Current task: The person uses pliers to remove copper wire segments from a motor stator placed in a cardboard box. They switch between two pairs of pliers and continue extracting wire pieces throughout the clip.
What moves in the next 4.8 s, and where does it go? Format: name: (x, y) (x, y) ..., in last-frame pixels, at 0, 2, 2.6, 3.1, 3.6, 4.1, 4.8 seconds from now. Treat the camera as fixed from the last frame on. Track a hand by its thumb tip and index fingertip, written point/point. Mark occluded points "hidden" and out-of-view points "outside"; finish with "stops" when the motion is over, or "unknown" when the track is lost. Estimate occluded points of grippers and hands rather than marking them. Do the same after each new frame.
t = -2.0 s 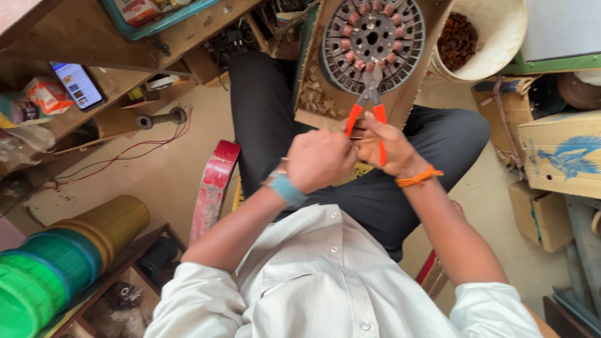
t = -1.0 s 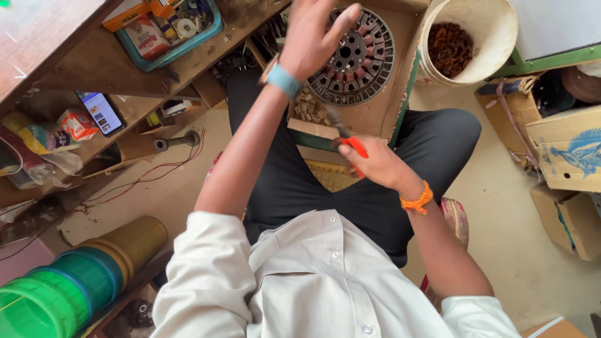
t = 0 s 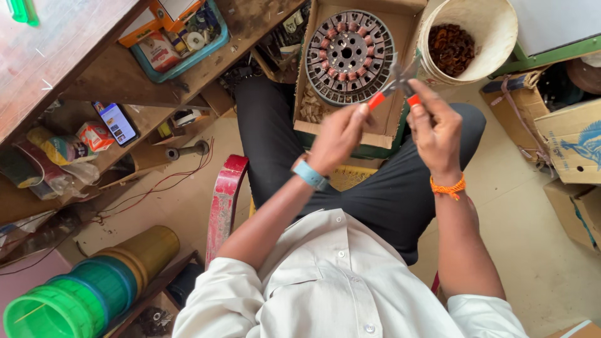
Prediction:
orange-handled cutting pliers: (397, 92) (366, 101) (370, 106) (365, 108) (390, 133) (413, 114) (377, 98)
round motor stator with copper coils: (348, 55) (363, 53) stops
left hand: (363, 106)/(367, 120) (328, 15)/outside (354, 156)/(344, 159) (354, 137)/(351, 132) (357, 104)/(358, 103) (394, 129)/(410, 152) (318, 13)/(327, 3)
right hand: (412, 108)/(411, 85) (390, 109)/(382, 101) (382, 115)/(363, 116) (361, 130)/(352, 131) (393, 134)/(373, 145) (426, 116)/(430, 98) (402, 106)/(401, 94)

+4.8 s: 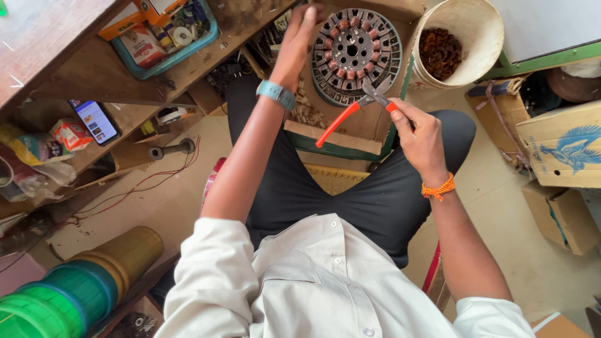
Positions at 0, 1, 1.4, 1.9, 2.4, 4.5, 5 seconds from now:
orange-handled cutting pliers: (370, 102) (366, 110) (368, 112) (365, 115) (366, 126) (366, 124) (362, 119)
round motor stator with copper coils: (354, 54) (358, 60) (356, 61) (356, 61) (356, 61) hidden (352, 68)
left hand: (313, 13)/(321, 3) (326, 20)/(331, 22) (353, 170)/(343, 174) (360, 171)/(347, 176) (340, 145)/(338, 139) unknown
right hand: (394, 111)/(394, 99) (395, 117)/(381, 108) (386, 123)/(381, 110) (367, 127)/(346, 140) (363, 136)/(353, 146) (387, 132)/(384, 117) (386, 128)/(382, 116)

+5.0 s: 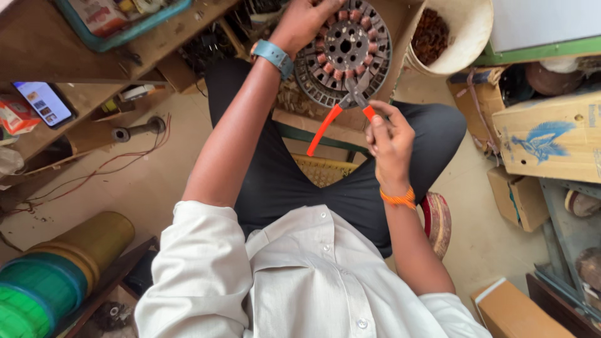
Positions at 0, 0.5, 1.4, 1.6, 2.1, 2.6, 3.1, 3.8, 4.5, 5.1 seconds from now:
orange-handled cutting pliers: (352, 107) (358, 105) (360, 105) (357, 111) (375, 119) (444, 112) (394, 84) (354, 91) (353, 100) (356, 100)
round motor stator with copper coils: (344, 50) (344, 50) (346, 50) (346, 50) (350, 51) (346, 40) (342, 40) (342, 38) (347, 48) (346, 42)
right hand: (377, 118)/(373, 105) (387, 115)/(377, 100) (367, 115)/(337, 133) (351, 132)/(341, 138) (376, 131)/(356, 145) (444, 132)/(434, 115) (408, 98)/(409, 74) (377, 102)/(372, 85) (378, 110)/(374, 102) (374, 112)/(363, 100)

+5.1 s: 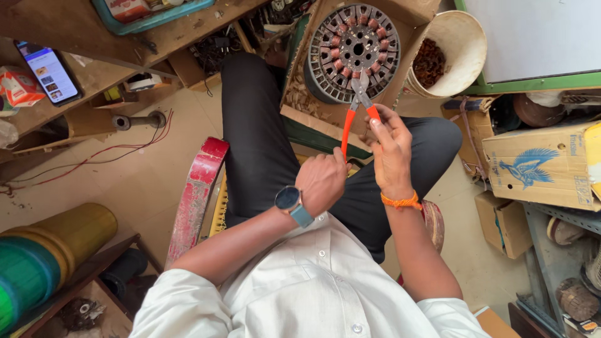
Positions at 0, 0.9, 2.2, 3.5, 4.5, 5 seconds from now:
orange-handled cutting pliers: (361, 108) (335, 124) (389, 106) (366, 115) (356, 117) (365, 108)
round motor stator with copper coils: (356, 53) (337, 66) (350, 58) (350, 63) (356, 61) (359, 60)
left hand: (346, 165)/(335, 163) (317, 17)/(317, 9) (359, 119)/(371, 122) (353, 16)/(367, 18) unknown
right hand: (377, 120)/(366, 109) (329, 141)/(315, 144) (402, 123)/(398, 107) (384, 130)/(384, 112) (369, 129)/(374, 116) (395, 127)/(382, 114)

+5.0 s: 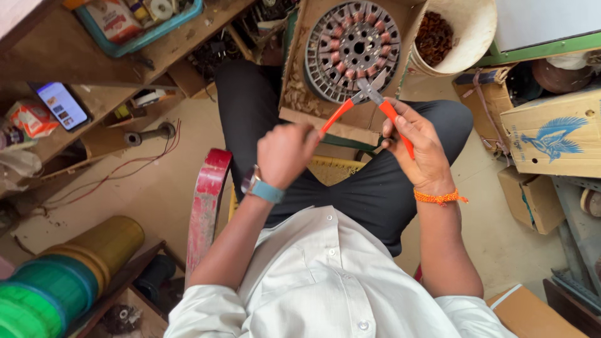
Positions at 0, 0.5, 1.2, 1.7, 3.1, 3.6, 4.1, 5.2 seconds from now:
orange-handled cutting pliers: (367, 100) (368, 105) (361, 117) (438, 99) (358, 108) (363, 97) (368, 100) (370, 101)
left hand: (319, 127)/(308, 127) (355, 166)/(347, 168) (340, 35)/(340, 17) (370, 83)/outside (310, 30)/(309, 28) outside outside (362, 159)/(352, 158)
right hand: (400, 116)/(385, 103) (380, 114)/(347, 130) (349, 139)/(349, 145) (424, 112)/(408, 111) (382, 118)/(375, 106) (386, 111)/(377, 98) (388, 111)/(390, 121) (384, 111)/(377, 103)

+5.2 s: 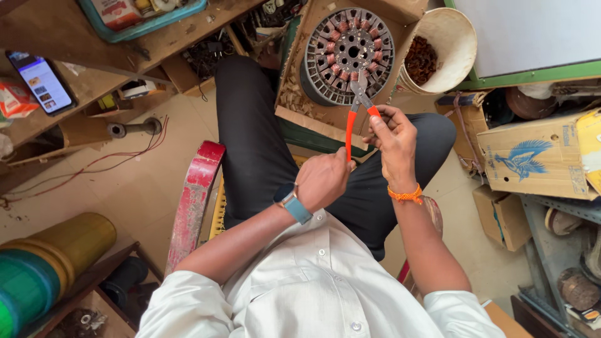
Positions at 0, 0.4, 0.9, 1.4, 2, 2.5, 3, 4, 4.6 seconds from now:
orange-handled cutting pliers: (362, 108) (354, 113) (351, 118) (407, 111) (414, 90) (399, 118) (374, 109) (365, 108) (363, 113)
left hand: (351, 162)/(341, 162) (341, 146)/(334, 151) (325, 122)/(327, 125) (338, 139)/(338, 137) (339, 160)/(340, 155) (359, 146)/(367, 143) (354, 127)/(374, 145) (334, 16)/(340, 10) (340, 19)/(344, 21)
right hand: (374, 118)/(367, 111) (360, 124)/(333, 134) (337, 137)/(337, 138) (412, 106)/(419, 94) (415, 101)/(419, 86) (394, 128)/(382, 132) (389, 116)/(391, 99) (386, 119)/(383, 107) (386, 124)/(381, 111)

